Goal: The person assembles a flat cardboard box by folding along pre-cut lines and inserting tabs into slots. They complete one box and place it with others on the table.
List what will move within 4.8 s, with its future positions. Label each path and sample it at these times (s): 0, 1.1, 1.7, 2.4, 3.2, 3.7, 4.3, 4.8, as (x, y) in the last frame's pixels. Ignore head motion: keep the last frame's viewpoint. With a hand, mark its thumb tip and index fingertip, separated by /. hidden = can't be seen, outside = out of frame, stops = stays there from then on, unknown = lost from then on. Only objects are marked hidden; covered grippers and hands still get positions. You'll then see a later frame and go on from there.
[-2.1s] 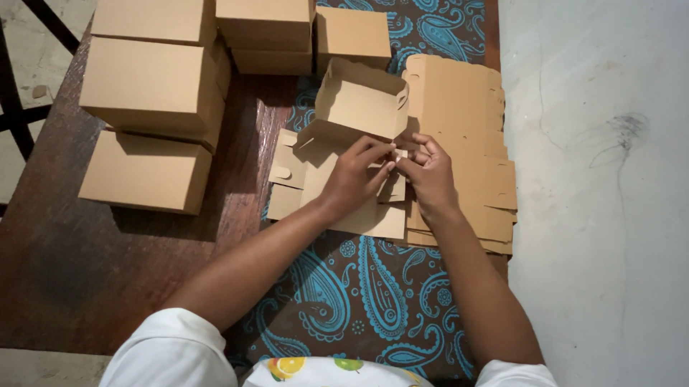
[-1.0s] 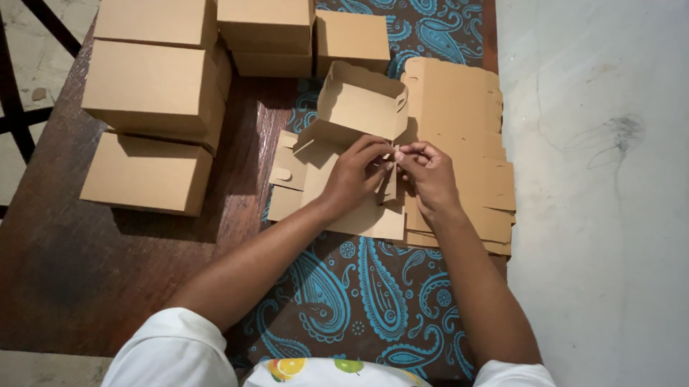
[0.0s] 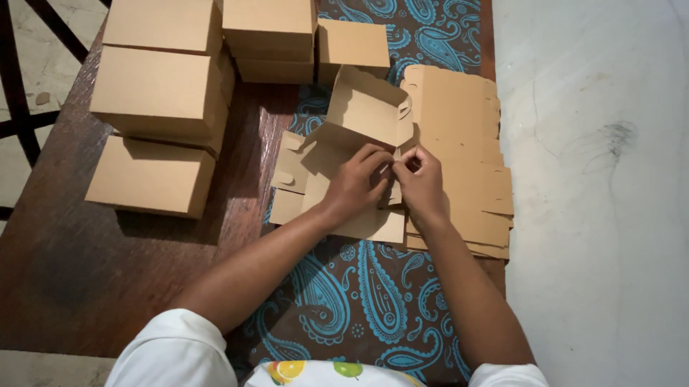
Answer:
brown cardboard box with hinged lid: (349, 148) (355, 147) (362, 144) (357, 150) (356, 151) stops
left hand: (386, 179)/(393, 161) (332, 148)/(326, 135) (314, 135)/(308, 121) (312, 136)/(305, 123) (306, 140)/(301, 130) (309, 142)/(302, 131) (306, 141)/(303, 136) (311, 140)/(307, 140)
right hand: (394, 169)/(396, 170) (335, 184)/(330, 138) (331, 182)/(331, 142) (323, 184)/(321, 155) (316, 191)/(315, 147) (312, 197)/(314, 150) (320, 189)/(331, 141) (315, 188)/(320, 146)

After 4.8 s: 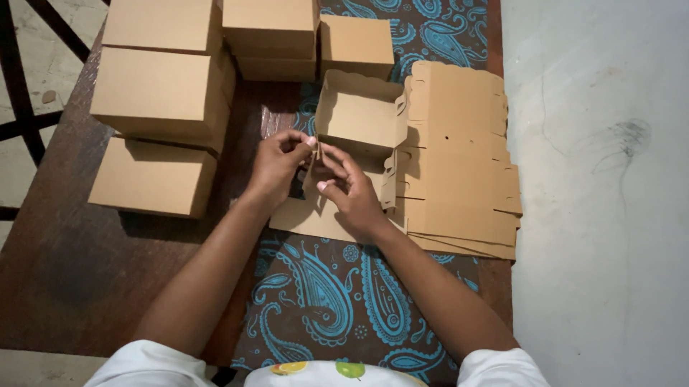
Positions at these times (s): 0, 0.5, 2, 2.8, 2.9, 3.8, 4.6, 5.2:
left hand: (314, 139)/(310, 139) (316, 138)/(311, 141) (320, 145)/(309, 135) (410, 252)/(401, 226) (411, 245)/(398, 234) (395, 186)/(392, 189) (393, 194)/(395, 186) (393, 195)/(397, 183)
right hand: (318, 188)/(323, 145) (312, 194)/(319, 146) (382, 202)/(382, 172) (397, 198)/(389, 186) (397, 197)/(396, 175) (406, 202)/(405, 179) (395, 197)/(396, 185) (396, 197)/(404, 181)

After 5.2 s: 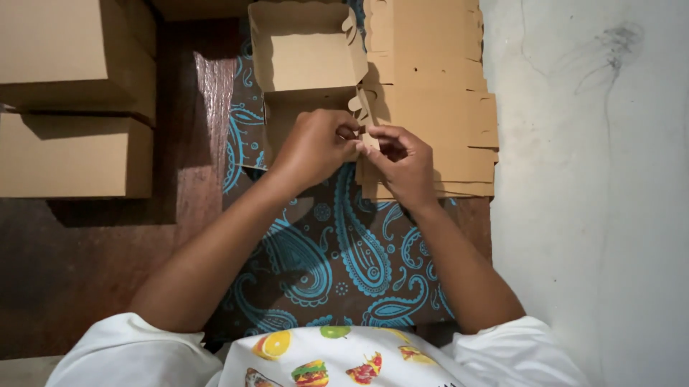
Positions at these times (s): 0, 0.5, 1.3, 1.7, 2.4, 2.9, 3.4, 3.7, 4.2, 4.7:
left hand: (358, 144)/(362, 130) (355, 154)/(362, 124) (355, 151)/(358, 123) (357, 156)/(361, 124) (354, 155)/(353, 133) (364, 155)/(355, 135) (360, 155)/(359, 137) (359, 156)/(359, 138) (359, 154)/(357, 137) (281, 103)/(247, 125)
right hand: (361, 146)/(368, 127) (372, 144)/(376, 128) (364, 147)/(367, 136) (366, 146)/(370, 128) (372, 139)/(378, 129) (374, 140)/(380, 129) (370, 145)/(376, 134) (369, 144)/(373, 135) (364, 141)/(364, 140) (368, 141)/(371, 143)

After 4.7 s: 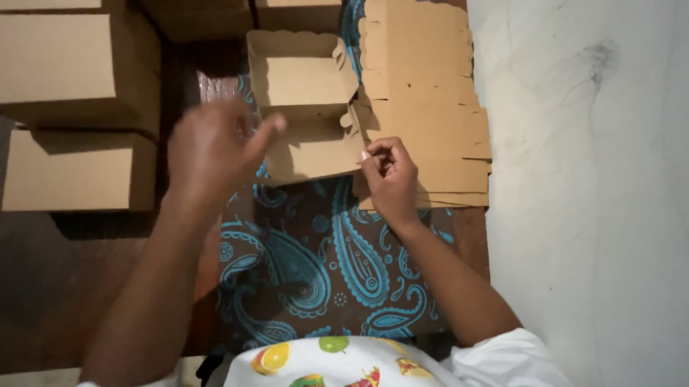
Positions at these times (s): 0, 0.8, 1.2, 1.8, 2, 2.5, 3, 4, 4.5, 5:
brown cardboard box with hinged lid: (307, 106) (296, 117) (298, 115) (307, 109) (308, 109) (309, 111) (308, 111) (313, 111) (312, 113) (308, 98)
left hand: (280, 118)/(247, 139) (254, 167)/(250, 172) (247, 158)/(246, 161) (266, 158)/(261, 159) (272, 164)/(260, 151) (279, 167)/(268, 153) (265, 169)/(263, 164) (281, 174)/(273, 174) (268, 172)/(262, 174) (261, 156)/(254, 159)
right hand: (364, 153)/(366, 155) (271, 204)/(274, 206) (288, 187)/(299, 191) (278, 169)/(272, 155) (285, 173)/(278, 153) (281, 177)/(275, 159) (283, 182)/(284, 167) (288, 183)/(280, 157) (370, 84)/(389, 63) (362, 84)/(360, 72)

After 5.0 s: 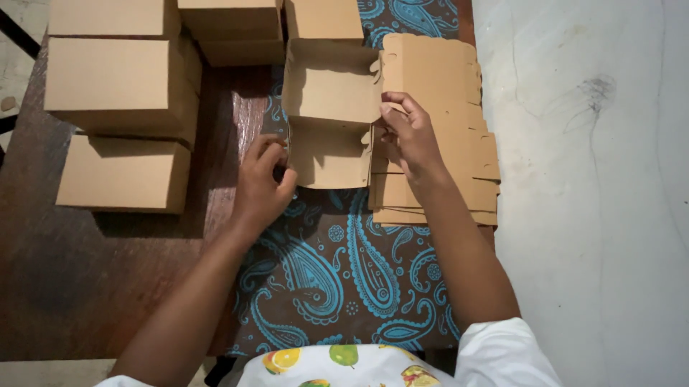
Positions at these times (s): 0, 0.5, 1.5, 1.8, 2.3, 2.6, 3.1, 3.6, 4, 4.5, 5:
brown cardboard box with hinged lid: (333, 118) (333, 134) (332, 144) (332, 144) (327, 147) (325, 147) (324, 148) (321, 146) stops
left hand: (287, 168)/(281, 170) (297, 155)/(286, 147) (297, 176)/(289, 153) (300, 182)/(300, 130) (317, 187)/(295, 123) (315, 180)/(288, 122) (324, 182)/(285, 120) (317, 182)/(280, 115) (305, 180)/(287, 127) (303, 163)/(284, 137) (297, 156)/(287, 109)
right hand: (382, 108)/(380, 97) (381, 136)/(369, 103) (388, 157)/(366, 135) (382, 166)/(366, 135) (373, 173)/(362, 136) (359, 183)/(356, 134) (353, 186)/(353, 133) (366, 166)/(369, 136) (361, 183)/(357, 148) (354, 175)/(372, 130) (350, 176)/(375, 117)

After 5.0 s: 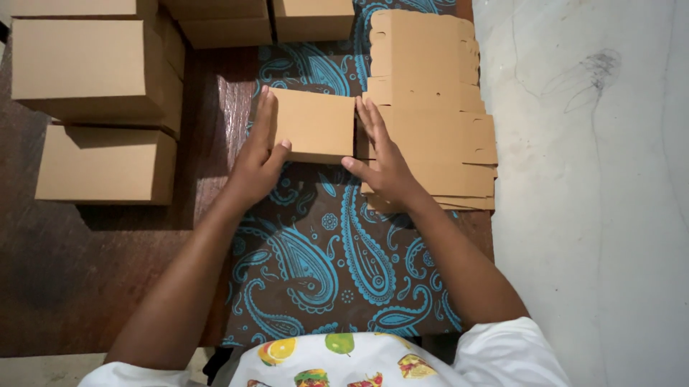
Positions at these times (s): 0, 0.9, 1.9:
brown cardboard box with hinged lid: (311, 126) (314, 125) (122, 181)
left hand: (286, 142)/(274, 93) (292, 148)/(267, 103) (68, 225)/(30, 197)
right hand: (342, 163)/(367, 99) (335, 159)/(361, 114) (375, 139)/(378, 114)

